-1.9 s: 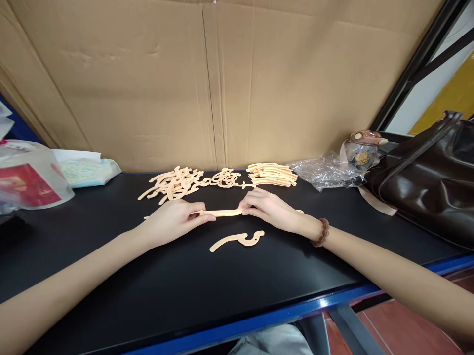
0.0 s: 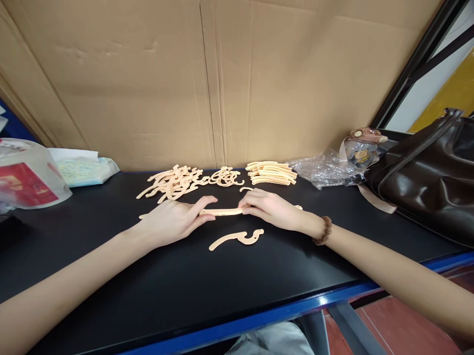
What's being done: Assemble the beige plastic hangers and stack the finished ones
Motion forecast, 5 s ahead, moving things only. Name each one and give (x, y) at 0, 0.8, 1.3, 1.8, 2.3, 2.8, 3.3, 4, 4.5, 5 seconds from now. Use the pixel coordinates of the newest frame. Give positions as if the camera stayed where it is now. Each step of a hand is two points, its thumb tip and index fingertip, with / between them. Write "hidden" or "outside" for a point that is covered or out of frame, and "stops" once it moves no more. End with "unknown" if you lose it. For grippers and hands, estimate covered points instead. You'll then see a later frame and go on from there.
beige folding plastic hanger: (226, 212) (226, 213) (227, 212) (227, 210) (230, 212) (231, 212) (232, 213) (231, 211) (228, 216) (212, 219)
left hand: (212, 216)/(213, 202) (212, 219)/(216, 201) (210, 216)/(214, 201) (196, 215)/(203, 216) (197, 212)/(206, 216) (207, 203)/(201, 203) (215, 220)/(214, 211) (199, 213)/(211, 216) (198, 209)/(216, 211) (199, 205)/(199, 208)
right hand: (244, 210)/(241, 214) (244, 210)/(241, 214) (244, 210)/(241, 214) (245, 209)/(243, 208) (247, 206)/(245, 205) (252, 201)/(253, 203) (250, 205)/(247, 205) (250, 209)/(246, 204) (245, 215)/(239, 209) (252, 232)/(244, 236)

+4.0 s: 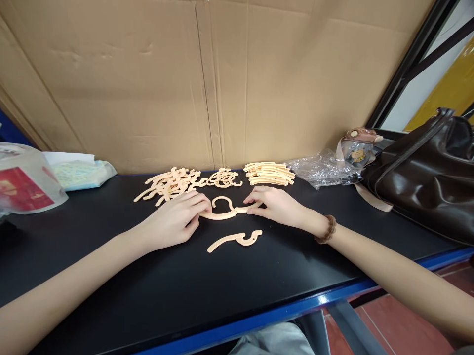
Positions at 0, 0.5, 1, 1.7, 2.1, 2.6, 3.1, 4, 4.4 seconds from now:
beige folding plastic hanger: (230, 212) (227, 217) (210, 220) (196, 231) (220, 216) (186, 215) stops
beige notched hanger end piece: (236, 238) (236, 238) (242, 242) (249, 209) (247, 206) (252, 207) (246, 210) (244, 214) (244, 215)
left hand: (197, 215)/(209, 217) (196, 211)/(214, 213) (197, 207)/(197, 210) (194, 211)/(207, 195) (235, 216)/(226, 212) (230, 222)/(223, 227) (237, 215)/(225, 224) stops
right hand: (248, 211)/(244, 205) (243, 216)/(237, 211) (251, 233)/(242, 237) (250, 218)/(252, 211) (254, 205)/(254, 210) (257, 199)/(255, 206) (246, 209)/(242, 223) (244, 211)/(261, 226) (244, 212)/(259, 227)

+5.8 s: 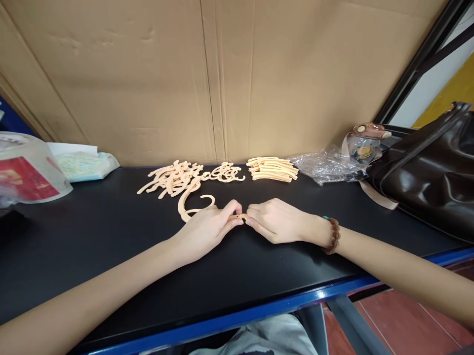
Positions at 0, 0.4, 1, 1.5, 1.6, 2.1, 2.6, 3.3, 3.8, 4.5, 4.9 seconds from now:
beige folding plastic hanger: (190, 208) (189, 208) (188, 207) (189, 208) (190, 208) (191, 207) (189, 204) (192, 206) (190, 204) (203, 205) (230, 209)
beige notched hanger end piece: (246, 217) (245, 217) (246, 210) (247, 213) (248, 215) (258, 213) (250, 205) (249, 212) (258, 212) (264, 203) (275, 197)
right hand: (247, 223)/(252, 225) (246, 223)/(253, 227) (244, 215)/(250, 215) (243, 220)/(252, 220) (243, 223)/(251, 221) (250, 221)/(255, 219) (245, 212)/(245, 209) (244, 222)/(242, 217) (247, 223)/(248, 220) (256, 213)/(256, 210) (272, 201)/(269, 204)

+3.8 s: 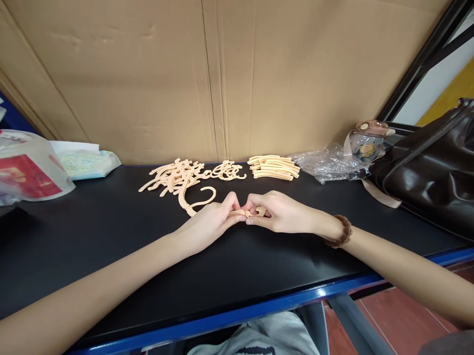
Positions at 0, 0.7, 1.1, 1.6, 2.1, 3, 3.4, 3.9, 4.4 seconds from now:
beige folding plastic hanger: (191, 202) (206, 202) (232, 206) (238, 209) (238, 209) (240, 208) (246, 214) stops
beige notched hanger end piece: (259, 210) (265, 201) (277, 195) (272, 190) (270, 192) (265, 190) hidden hidden hidden
left hand: (245, 213)/(235, 216) (242, 216)/(246, 215) (239, 212)/(239, 213) (212, 208)/(235, 200) (206, 208)/(234, 198) (235, 216)/(229, 197) (239, 225)/(241, 200) (239, 225)/(245, 211) (242, 229)/(239, 216)
right hand: (248, 221)/(249, 218) (258, 211)/(258, 208) (273, 200)/(270, 202) (284, 197)/(278, 207) (261, 205)/(268, 197) (268, 192)/(266, 190) (255, 207)/(245, 204) (253, 228)/(241, 205) (254, 234)/(239, 199)

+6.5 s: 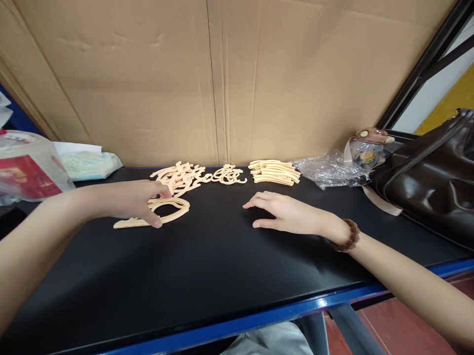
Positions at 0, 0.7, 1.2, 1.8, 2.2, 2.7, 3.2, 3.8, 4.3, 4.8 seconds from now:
beige folding plastic hanger: (154, 214) (143, 212) stops
pair of beige notched hanger end pieces: hidden hidden hidden (175, 182) (181, 177) (235, 202) (234, 207) (232, 209) stops
beige plastic hanger hook: hidden hidden hidden hidden hidden hidden hidden (252, 164) (250, 185) (246, 194)
left hand: (161, 215)/(170, 200) (182, 187)/(171, 179) unknown
right hand: (255, 225)/(243, 210) (255, 225)/(243, 211) (255, 225)/(244, 211) (255, 225)/(244, 212) (255, 225)/(244, 212) (259, 198)/(261, 202) (240, 183)/(246, 182) (260, 173)/(261, 179) (260, 186)/(259, 195) (256, 195)/(259, 198)

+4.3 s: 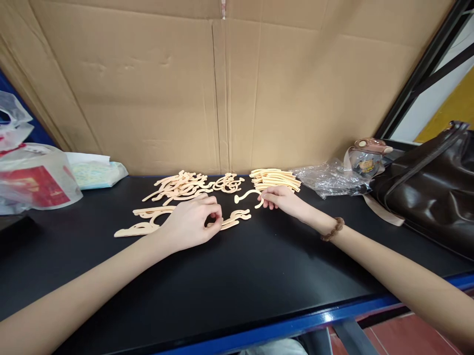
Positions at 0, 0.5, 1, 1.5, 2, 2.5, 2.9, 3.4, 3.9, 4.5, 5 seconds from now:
beige plastic hanger hook: (252, 194) (248, 203) (243, 204) (245, 207) (245, 204) (245, 204) (247, 204) stops
curved beige hanger arm pieces: hidden hidden hidden hidden hidden hidden hidden (269, 187) (270, 189) (272, 196) (266, 212)
left hand: (220, 217)/(214, 225) (225, 225)/(220, 229) (226, 222)/(222, 225) (227, 219)/(223, 222) (227, 221)/(224, 223) (225, 223)/(224, 224) (226, 226)/(226, 227) (230, 229)/(227, 231) (231, 228)/(227, 230) (230, 229)/(227, 230) (231, 232)/(229, 231)
right hand: (261, 196)/(260, 204) (257, 204)/(260, 207) (248, 215)/(251, 216) (249, 210)/(253, 214) (247, 215)/(255, 216) (247, 220)/(255, 220) (252, 207)/(259, 208) (277, 189)/(282, 190) (280, 189)/(283, 192) (278, 197)/(285, 202) (268, 223)/(277, 219)

